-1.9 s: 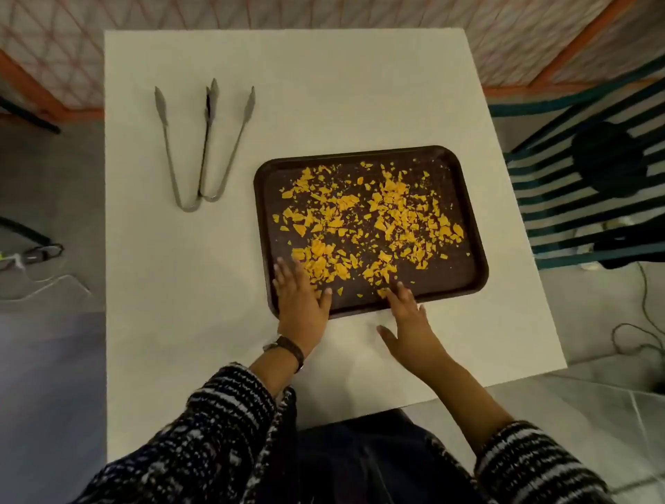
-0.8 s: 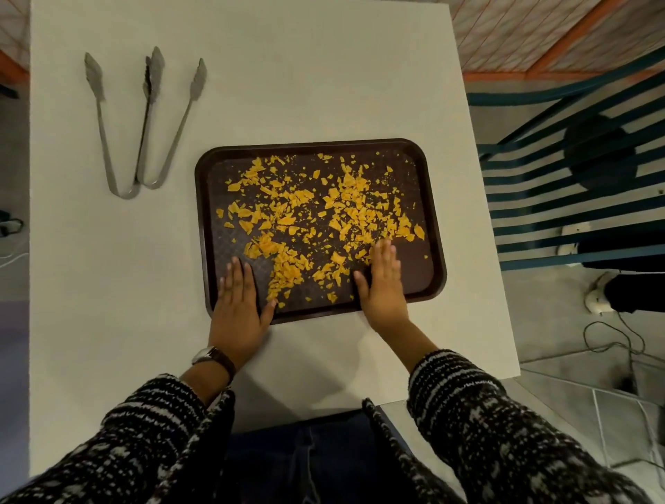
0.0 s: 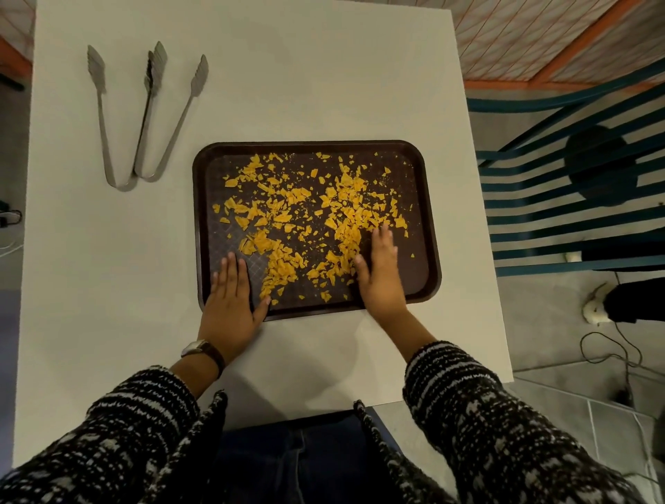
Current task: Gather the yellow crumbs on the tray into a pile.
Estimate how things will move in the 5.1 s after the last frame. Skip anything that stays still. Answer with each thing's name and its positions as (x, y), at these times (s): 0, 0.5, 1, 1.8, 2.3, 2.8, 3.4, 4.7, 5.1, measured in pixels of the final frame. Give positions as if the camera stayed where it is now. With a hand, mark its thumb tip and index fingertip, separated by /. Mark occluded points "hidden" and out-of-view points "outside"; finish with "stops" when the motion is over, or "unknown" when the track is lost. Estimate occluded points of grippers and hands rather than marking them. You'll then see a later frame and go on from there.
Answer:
yellow crumbs: (312, 222) (308, 221) (306, 220) (313, 223) (317, 223) (320, 223) (319, 224) (321, 224) (327, 221)
left hand: (270, 292)/(237, 260) (269, 293)/(237, 261) (268, 295)/(237, 259) (265, 225)/(234, 199) (261, 204)/(235, 177) (293, 229)/(280, 193) (286, 196)/(262, 167) (257, 179)/(219, 160) (309, 178)/(288, 153)
right hand: (356, 254)/(377, 226) (339, 257)/(357, 226) (342, 242)/(365, 214) (359, 275)/(373, 250) stops

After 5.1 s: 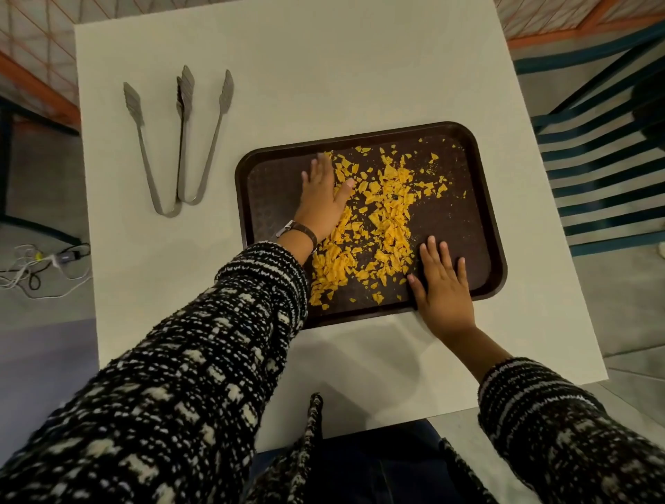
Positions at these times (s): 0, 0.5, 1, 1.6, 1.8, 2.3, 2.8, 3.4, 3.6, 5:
left hand: (349, 178)/(323, 155) (303, 258)/(265, 238) (334, 264)/(305, 225) (329, 316)/(323, 230) (355, 295)/(332, 213) (355, 314)/(335, 238) (329, 301)/(298, 232) (303, 238)/(287, 211) stops
right hand: (413, 273)/(424, 243) (410, 278)/(422, 246) (413, 281)/(424, 248) (413, 281)/(424, 248) (412, 279)/(425, 248) (412, 280)/(423, 249) (412, 279)/(423, 248) (437, 244)/(453, 217) (435, 209)/(458, 185) (414, 178)/(429, 153)

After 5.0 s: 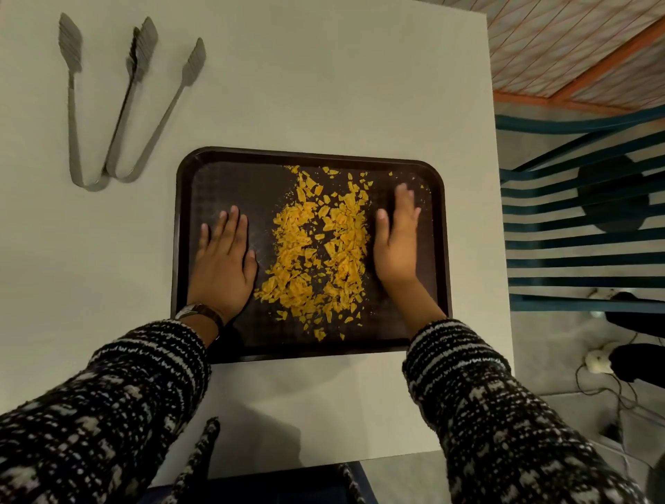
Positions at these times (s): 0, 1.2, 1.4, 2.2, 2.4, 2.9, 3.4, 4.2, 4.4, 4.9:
right hand: (382, 209)/(402, 187) (380, 209)/(389, 190) (347, 211)/(361, 185) (376, 200)/(408, 185) (369, 211)/(384, 183) (364, 208)/(384, 178) (350, 200)/(378, 172) (321, 194)/(326, 164) (314, 200)/(319, 173) (321, 200)/(323, 180)

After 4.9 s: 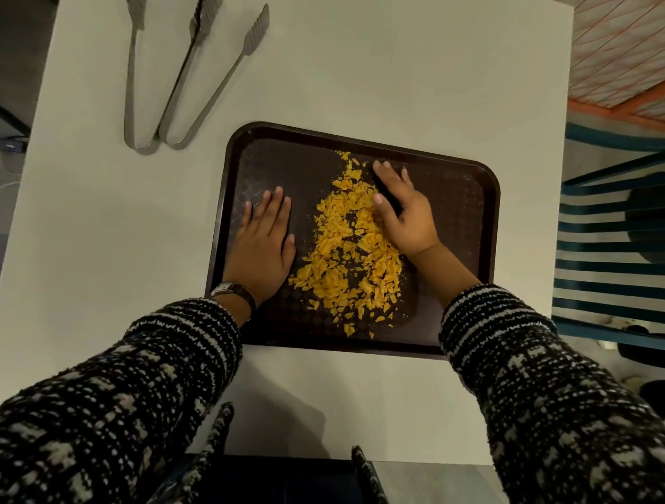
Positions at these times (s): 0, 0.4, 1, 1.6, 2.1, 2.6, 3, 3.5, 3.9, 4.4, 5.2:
yellow crumbs: (350, 251) (350, 251) (349, 251) (350, 255) (350, 255) (350, 255) (349, 255) (348, 260) (347, 264) (347, 266) (351, 258)
right hand: (372, 192)/(373, 170) (392, 187)/(388, 171) (358, 190)/(355, 171) (330, 196)/(326, 169) (340, 183)/(338, 164) (349, 173)/(344, 161) (344, 181)/(338, 176) (348, 177)/(329, 192) (329, 203)/(321, 201) (317, 204)/(314, 214) (390, 203)/(370, 196)

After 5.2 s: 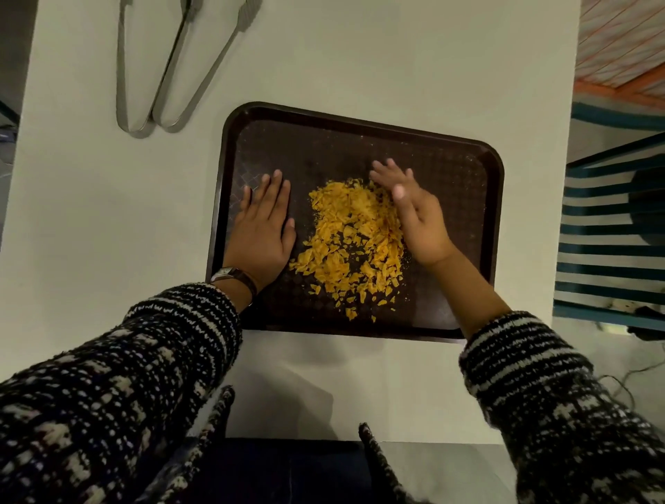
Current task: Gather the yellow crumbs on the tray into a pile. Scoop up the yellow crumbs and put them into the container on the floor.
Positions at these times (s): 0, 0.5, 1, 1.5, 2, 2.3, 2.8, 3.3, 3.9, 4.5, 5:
yellow crumbs: (352, 241) (345, 242) (348, 238) (347, 238) (342, 237) (354, 238) (347, 231) (358, 232) (357, 225) (350, 233) (390, 247)
left hand: (291, 216)/(284, 178) (288, 215)/(284, 178) (290, 218)/(284, 180) (313, 246)/(291, 185) (307, 310)/(296, 211) (341, 301)/(328, 200) (308, 304)/(303, 199) (345, 273)/(338, 173) (351, 222)/(325, 172) (310, 200)/(292, 165) (366, 185)/(356, 153)
right hand: (392, 183)/(371, 177) (377, 205)/(385, 180) (405, 243)/(429, 237) (374, 289)/(412, 219) (334, 289)/(368, 212) (351, 304)/(397, 225) (321, 265)/(367, 197) (372, 294)/(430, 241) (354, 239)/(386, 211) (372, 196)/(379, 171) (376, 217)/(362, 175)

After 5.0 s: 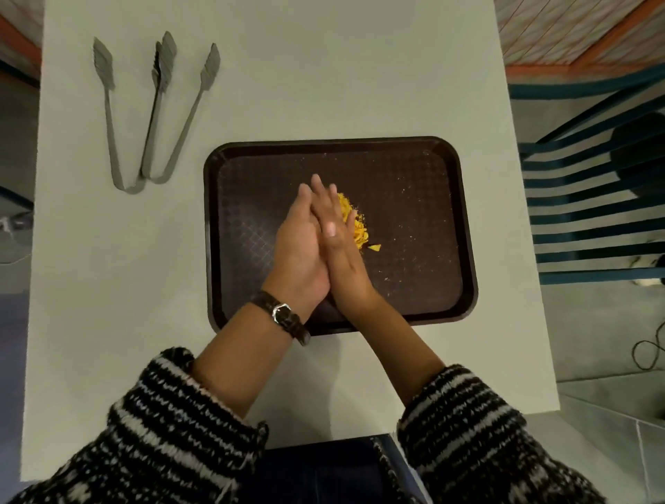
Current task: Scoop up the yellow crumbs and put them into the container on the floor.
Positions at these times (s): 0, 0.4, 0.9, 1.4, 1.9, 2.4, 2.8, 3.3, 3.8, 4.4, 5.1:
yellow crumbs: (347, 227) (347, 227) (341, 234) (342, 218) (340, 220) (348, 258) (435, 428) outside (394, 396) (378, 371) (378, 371)
left hand: (315, 185)/(308, 163) (334, 208)/(329, 192) (321, 215)/(310, 190) (332, 216)/(331, 198) (322, 203)/(335, 188) (337, 226)/(350, 206) (412, 385)/(435, 367) (432, 499)/(446, 488) (392, 386)/(403, 390) (399, 377)/(399, 371) (381, 372)/(380, 370)
right hand: (332, 211)/(320, 181) (364, 180)/(360, 156) (370, 228)/(378, 211) (351, 219)/(347, 204) (360, 204)/(345, 191) (373, 240)/(356, 216) (468, 409)/(449, 377) outside/(456, 492) (403, 394)/(398, 390) (410, 375)/(395, 370) (411, 374)/(397, 362)

